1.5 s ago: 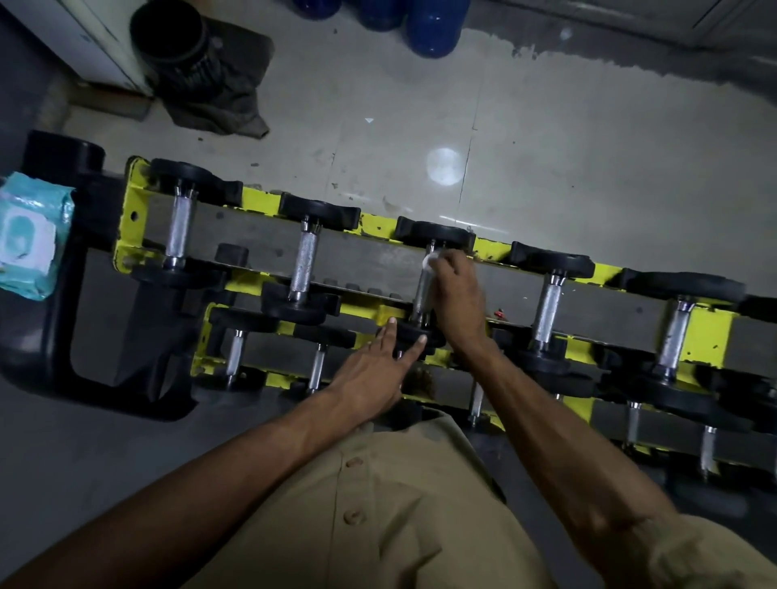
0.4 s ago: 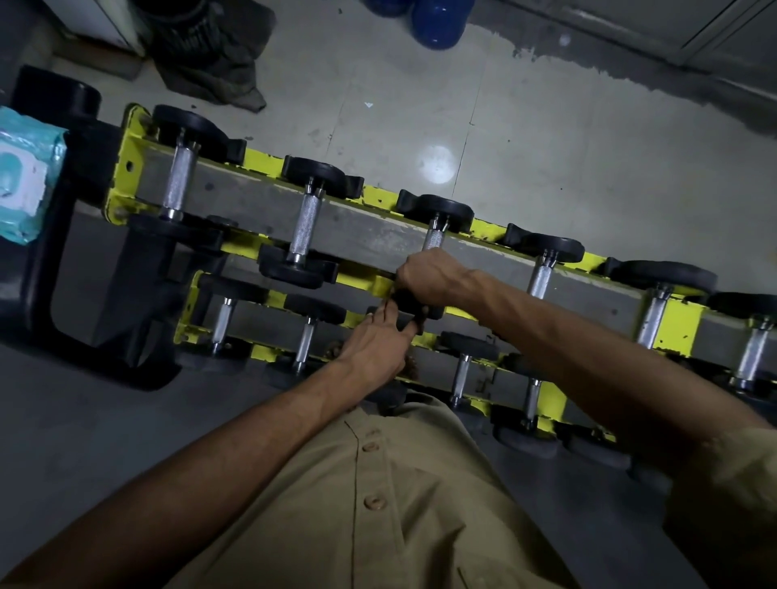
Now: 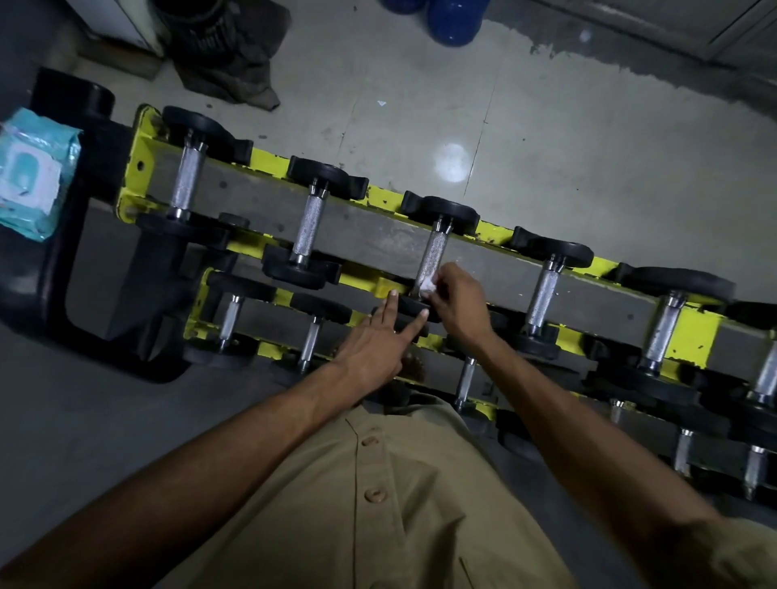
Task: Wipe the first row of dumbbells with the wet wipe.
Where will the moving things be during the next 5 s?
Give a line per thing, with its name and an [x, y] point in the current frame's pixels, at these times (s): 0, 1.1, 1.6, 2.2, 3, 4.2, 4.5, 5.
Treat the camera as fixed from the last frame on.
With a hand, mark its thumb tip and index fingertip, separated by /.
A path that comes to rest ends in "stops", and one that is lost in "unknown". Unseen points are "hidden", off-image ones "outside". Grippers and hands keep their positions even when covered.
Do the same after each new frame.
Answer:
white wet wipe: [427, 287] [435, 230] hidden hidden [437, 278] hidden hidden hidden
right hand: [428, 290]/[437, 284] [453, 270]/[437, 238] [442, 251]/[425, 253] [417, 288]/[412, 285] [441, 286]/[430, 276] [429, 270]/[419, 267] [424, 264]/[420, 261] [420, 293]/[414, 289]

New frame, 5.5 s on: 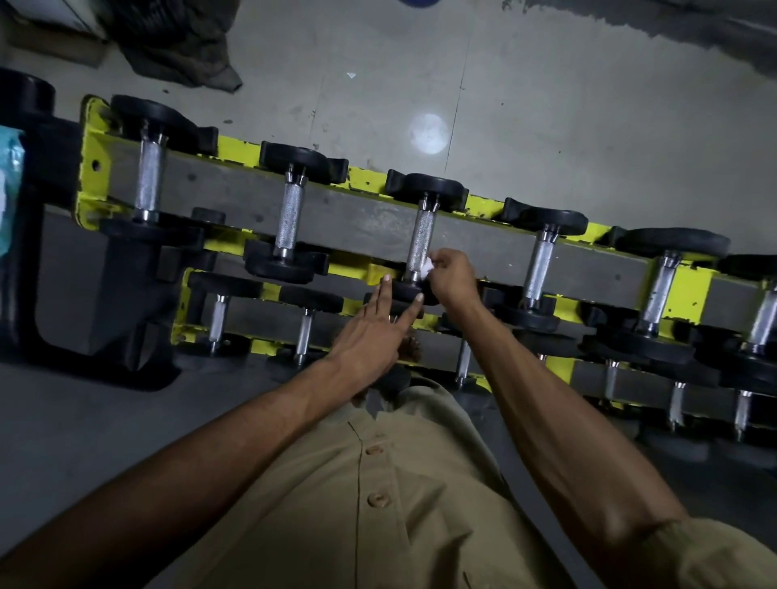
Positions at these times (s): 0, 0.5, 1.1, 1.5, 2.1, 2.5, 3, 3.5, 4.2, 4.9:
white wet wipe: [426, 267] [437, 231] hidden hidden hidden [424, 277] [441, 224] [427, 242] [425, 250] [422, 258]
left hand: [381, 341]/[419, 288] [379, 343]/[422, 288] [378, 344]/[421, 289] [382, 341]/[419, 294] [400, 333]/[435, 285] [384, 342]/[425, 291] [380, 339]/[426, 290] [377, 340]/[422, 293] [375, 337]/[425, 291] [400, 337]/[427, 290]
right hand: [428, 273]/[421, 269] [442, 231]/[437, 213] [426, 240]/[422, 217] [420, 245]/[413, 235] [402, 276]/[403, 269] [435, 282]/[435, 277] [437, 238]/[437, 229] [432, 242]/[431, 243] [431, 220]/[417, 215] [430, 260]/[424, 257]

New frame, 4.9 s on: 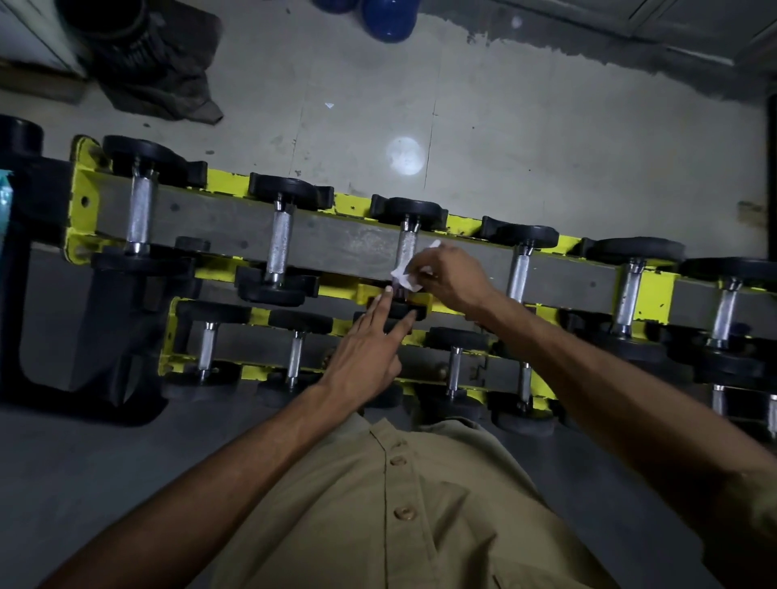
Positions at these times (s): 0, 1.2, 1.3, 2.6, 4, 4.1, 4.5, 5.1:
white wet wipe: [407, 276] hidden hidden [525, 262] [523, 264] [517, 265] [522, 256] [515, 260]
left hand: [390, 352]/[412, 306] [520, 378]/[527, 323] [516, 381]/[524, 326] [507, 380]/[524, 326] [510, 385]/[528, 325] [511, 386]/[528, 325] [505, 384]/[525, 327] [502, 382]/[522, 327]
right hand: [414, 277]/[408, 275] [534, 299]/[510, 297] [523, 315]/[506, 312] [530, 271]/[526, 266] [524, 263]/[513, 262] [516, 265]/[508, 262] [520, 260]/[506, 252] [527, 272]/[520, 258]

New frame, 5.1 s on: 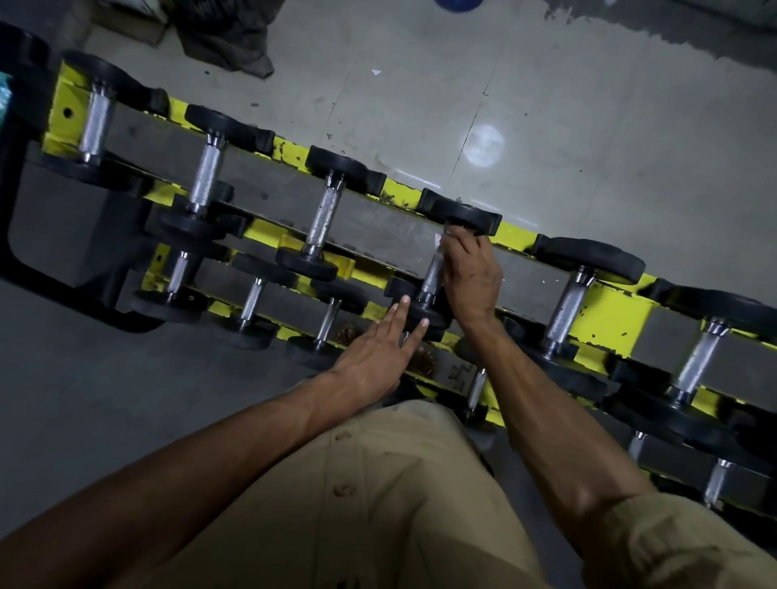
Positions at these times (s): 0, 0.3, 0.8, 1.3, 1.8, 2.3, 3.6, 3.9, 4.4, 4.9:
white wet wipe: [438, 240] hidden hidden hidden hidden [444, 293] [446, 292] [402, 296] hidden hidden
right hand: [449, 256]/[446, 239] [456, 264]/[427, 241] [459, 262]/[429, 247] [426, 265]/[422, 255] [418, 295]/[421, 292] [445, 301]/[445, 303] [446, 303]/[448, 300] [418, 296]/[415, 294] [416, 293]/[421, 297] [431, 309]/[427, 303]

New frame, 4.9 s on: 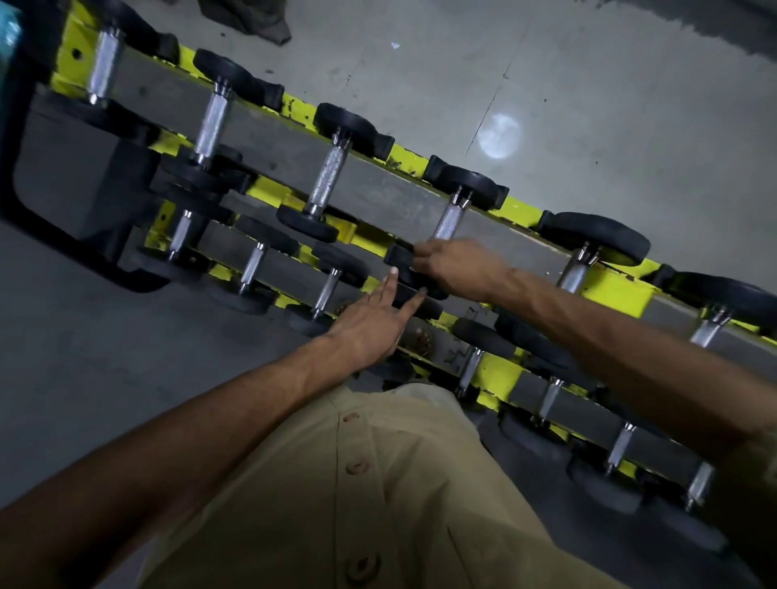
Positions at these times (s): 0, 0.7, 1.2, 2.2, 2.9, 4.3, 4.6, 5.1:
white wet wipe: hidden [451, 244] [444, 259] [439, 211] hidden [440, 205] [441, 204] [431, 207]
left hand: [385, 330]/[421, 281] [381, 324]/[428, 276] [383, 317]/[431, 276] [383, 315]/[425, 277] [387, 317]/[429, 282] [371, 318]/[425, 280] [373, 311]/[425, 277] [371, 310]/[424, 276]
right hand: [429, 275]/[425, 271] [451, 253]/[444, 256] [445, 275]/[442, 279] [451, 223]/[455, 218] [426, 254]/[430, 250] [468, 208]/[444, 199] [470, 211]/[449, 202] [450, 222]/[446, 205]

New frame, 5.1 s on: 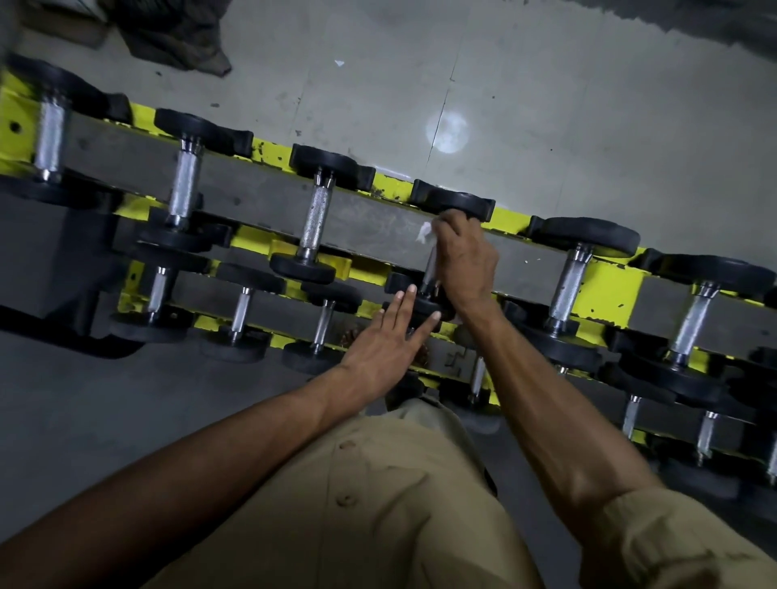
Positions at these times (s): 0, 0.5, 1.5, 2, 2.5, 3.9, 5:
white wet wipe: [425, 232] hidden hidden [414, 292] [449, 268] [426, 268] [449, 262]
right hand: [446, 244]/[439, 228] [428, 286]/[419, 279] [416, 276]/[419, 270] [427, 294]/[432, 290] [450, 285]/[448, 286] [435, 300]/[419, 291] [451, 280]/[444, 286]

